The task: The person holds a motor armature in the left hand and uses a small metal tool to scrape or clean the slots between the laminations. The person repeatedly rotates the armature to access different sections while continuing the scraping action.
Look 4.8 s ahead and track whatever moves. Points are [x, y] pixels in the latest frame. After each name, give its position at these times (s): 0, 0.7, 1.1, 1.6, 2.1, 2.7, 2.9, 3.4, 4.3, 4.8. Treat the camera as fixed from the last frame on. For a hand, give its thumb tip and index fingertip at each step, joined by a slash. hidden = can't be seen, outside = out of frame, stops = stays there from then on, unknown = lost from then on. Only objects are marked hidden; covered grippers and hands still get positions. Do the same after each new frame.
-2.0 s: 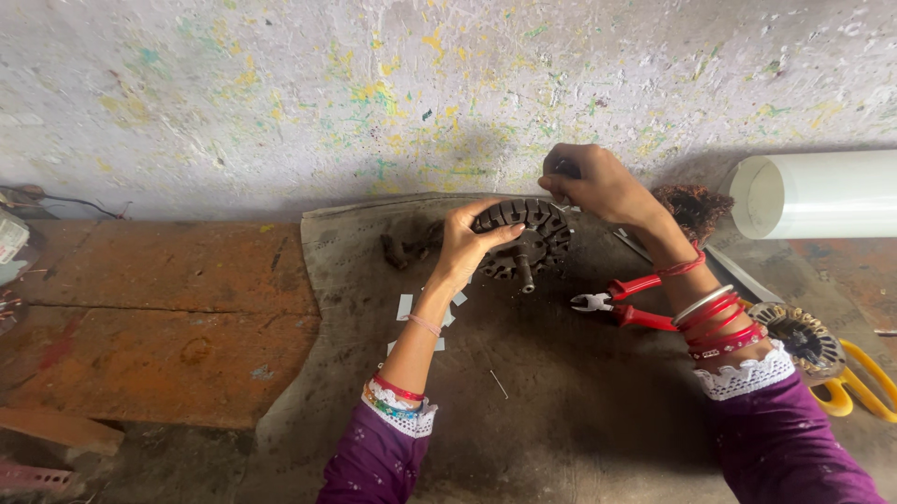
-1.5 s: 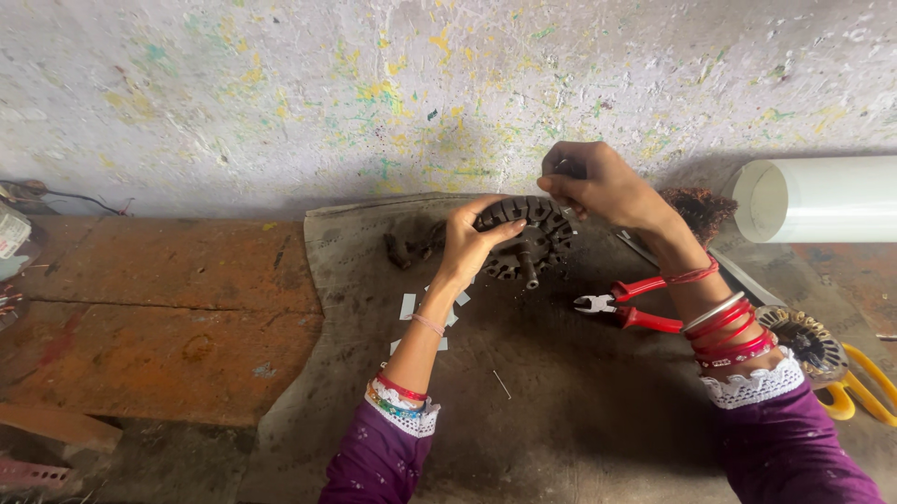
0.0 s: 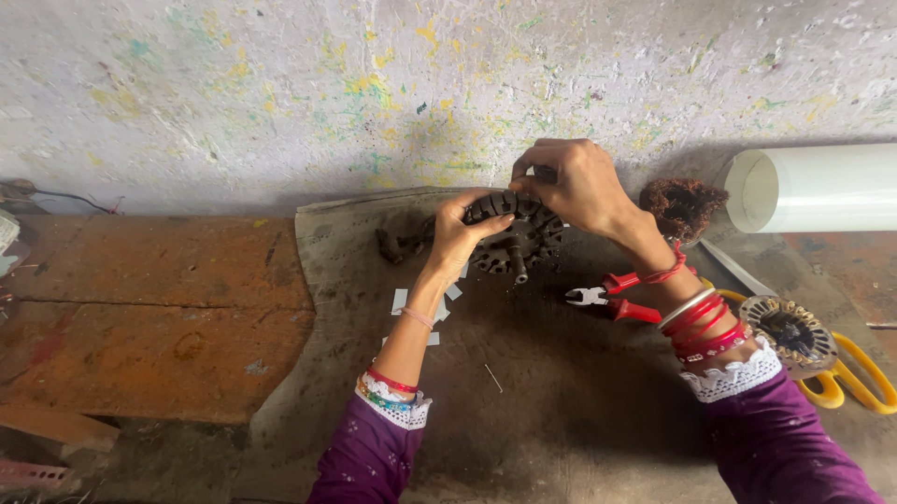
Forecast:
small dark metal scraping tool: [540, 175] [573, 144] [560, 187] [549, 179] [571, 164] [563, 187] [573, 159] [577, 174] [592, 174] [575, 180]
right hand: [523, 187]/[524, 178] [544, 150]/[549, 159] [549, 215]/[554, 198] [528, 187]/[533, 182] [553, 163]/[547, 174] [541, 163]/[539, 175] [546, 161]/[546, 173] [552, 202]/[555, 180] [572, 144]/[564, 159] [552, 219]/[561, 202]

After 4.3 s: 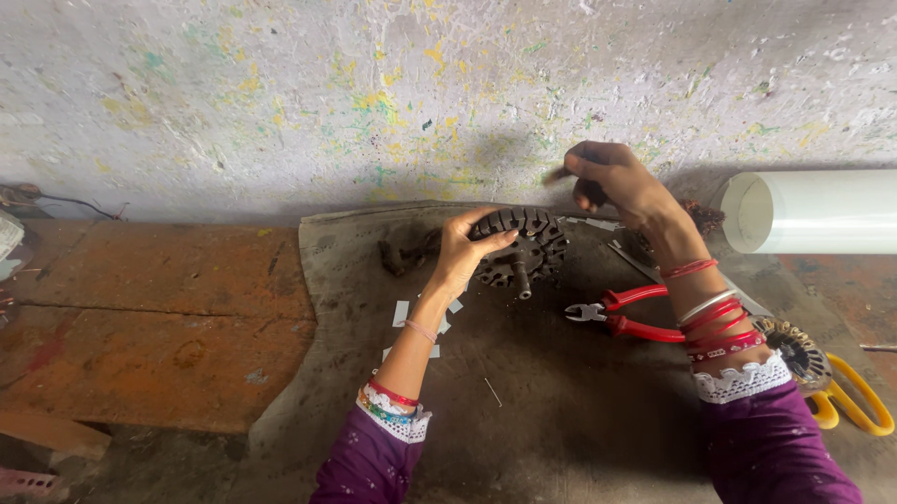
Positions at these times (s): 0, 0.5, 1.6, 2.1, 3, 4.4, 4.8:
small dark metal scraping tool: [590, 188] [573, 193] [615, 152] [577, 199] [613, 169] [566, 199] [544, 204]
right hand: [571, 158]/[563, 172] [550, 231]/[560, 215] [582, 160]/[584, 163] [558, 231]/[561, 216] [586, 194]/[585, 188] [554, 221]/[546, 204] [531, 222]/[532, 215]

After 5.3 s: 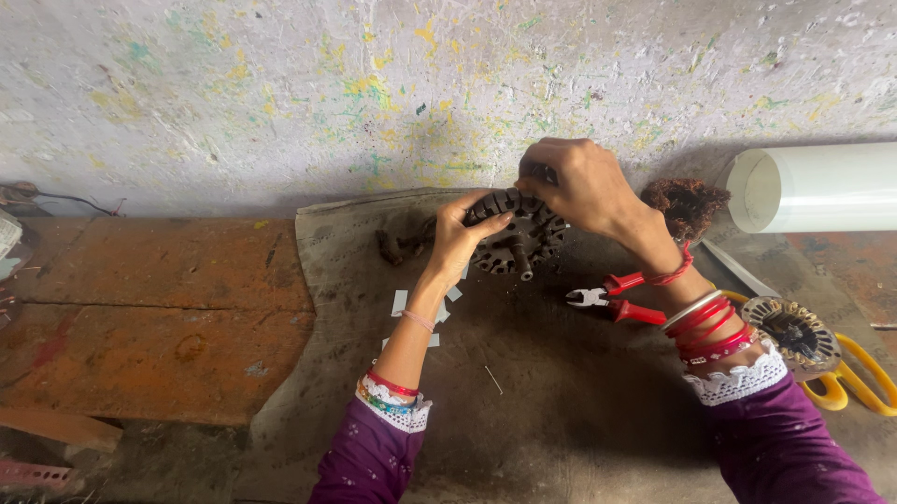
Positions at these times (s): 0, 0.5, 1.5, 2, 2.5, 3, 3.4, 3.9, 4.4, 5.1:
small dark metal scraping tool: [541, 174] [579, 142] [570, 170] [548, 171] [589, 173] [583, 183] [573, 175] [567, 181] [581, 185] [606, 147]
right hand: [526, 184]/[531, 174] [552, 148]/[555, 156] [537, 194]/[536, 189] [520, 183]/[521, 178] [570, 138]/[567, 155] [564, 216]/[567, 201] [543, 203]/[541, 206] [536, 202]/[531, 206] [542, 169]/[537, 174] [570, 154]/[571, 158]

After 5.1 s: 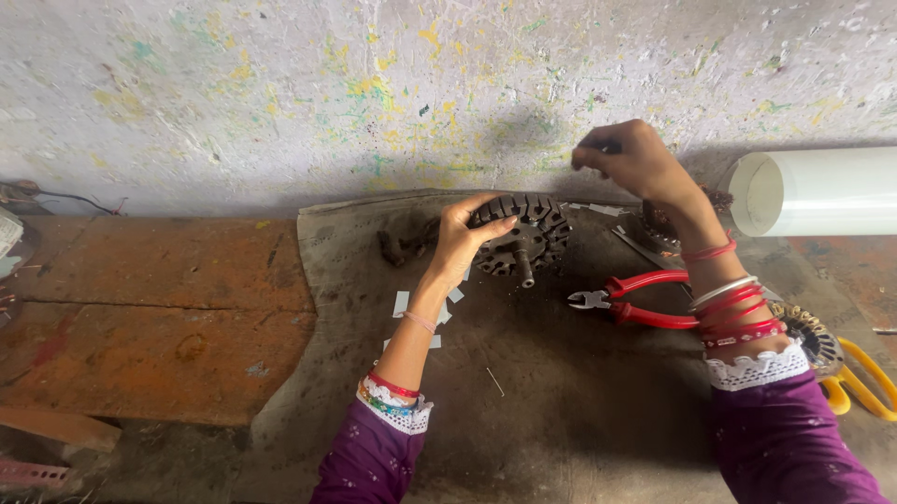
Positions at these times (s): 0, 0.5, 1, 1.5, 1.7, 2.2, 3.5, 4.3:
small dark metal scraping tool: [607, 147] [583, 172] [563, 175] [604, 148] [627, 172] [579, 183] [582, 153] [571, 188]
right hand: [571, 154]/[572, 158] [567, 184]/[554, 194] [541, 195]/[536, 189] [583, 158]/[591, 151] [594, 153]/[583, 161] [569, 213]/[562, 197] [554, 174]/[558, 174] [533, 169]/[526, 175]

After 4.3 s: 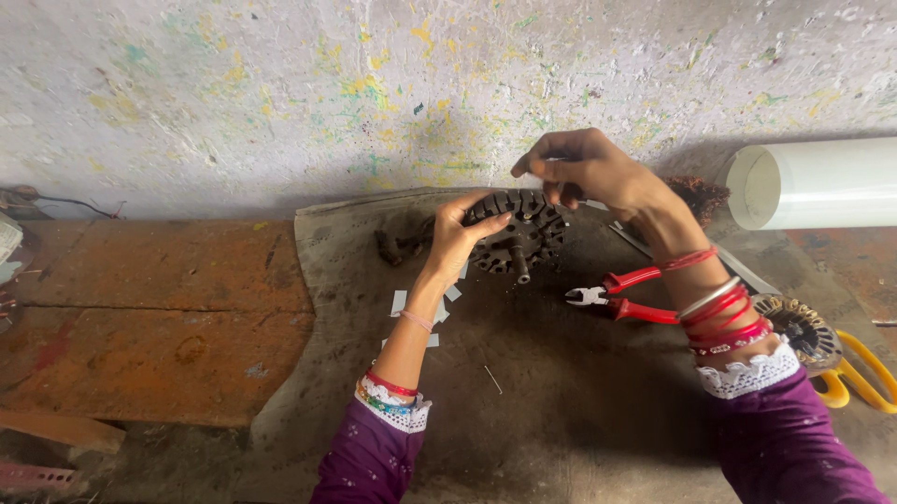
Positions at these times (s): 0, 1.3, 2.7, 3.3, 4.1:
small dark metal scraping tool: [569, 188] [590, 189] [587, 145] [601, 189] [580, 166]
right hand: [531, 169]/[524, 175] [551, 175]/[553, 191] [578, 154]/[580, 150] [574, 226]/[573, 211] [554, 192]/[567, 182]

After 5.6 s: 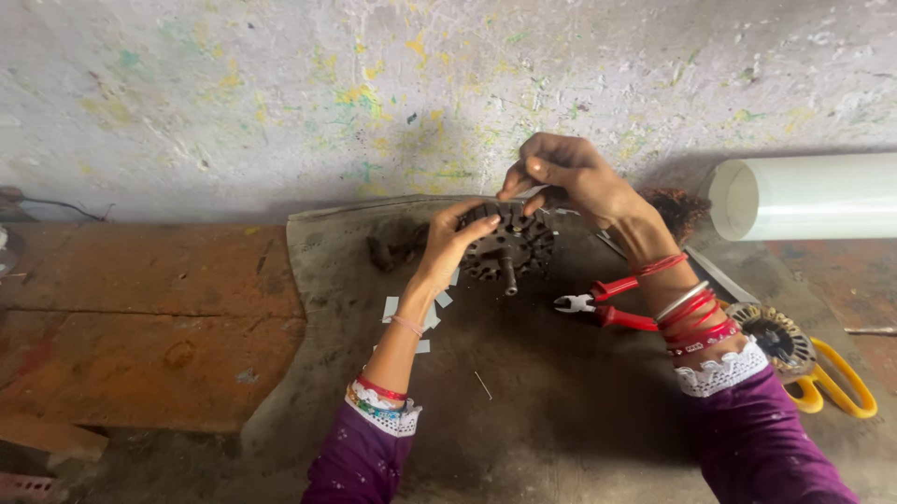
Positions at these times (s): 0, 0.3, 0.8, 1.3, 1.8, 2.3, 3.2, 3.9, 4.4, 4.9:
small dark metal scraping tool: [556, 195] [557, 170] [546, 201] [548, 193] [552, 185] [542, 184] [555, 198] [560, 178] [551, 201] [568, 173]
left hand: [495, 223]/[498, 212] [498, 224]/[500, 212] [490, 221]/[490, 209] [505, 222]/[500, 210] [515, 219]/[516, 202] [516, 224]/[513, 204] [517, 228]/[513, 206] [516, 229]/[514, 202] [509, 219]/[505, 196] [511, 219]/[508, 198]
right hand: [529, 161]/[524, 170] [546, 177]/[547, 182] [533, 232]/[527, 207] [536, 229]/[526, 195] [547, 196]/[545, 187] [543, 188]/[535, 186] [542, 222]/[537, 213] [542, 190]/[542, 182] [537, 228]/[532, 220] [547, 187]/[551, 180]

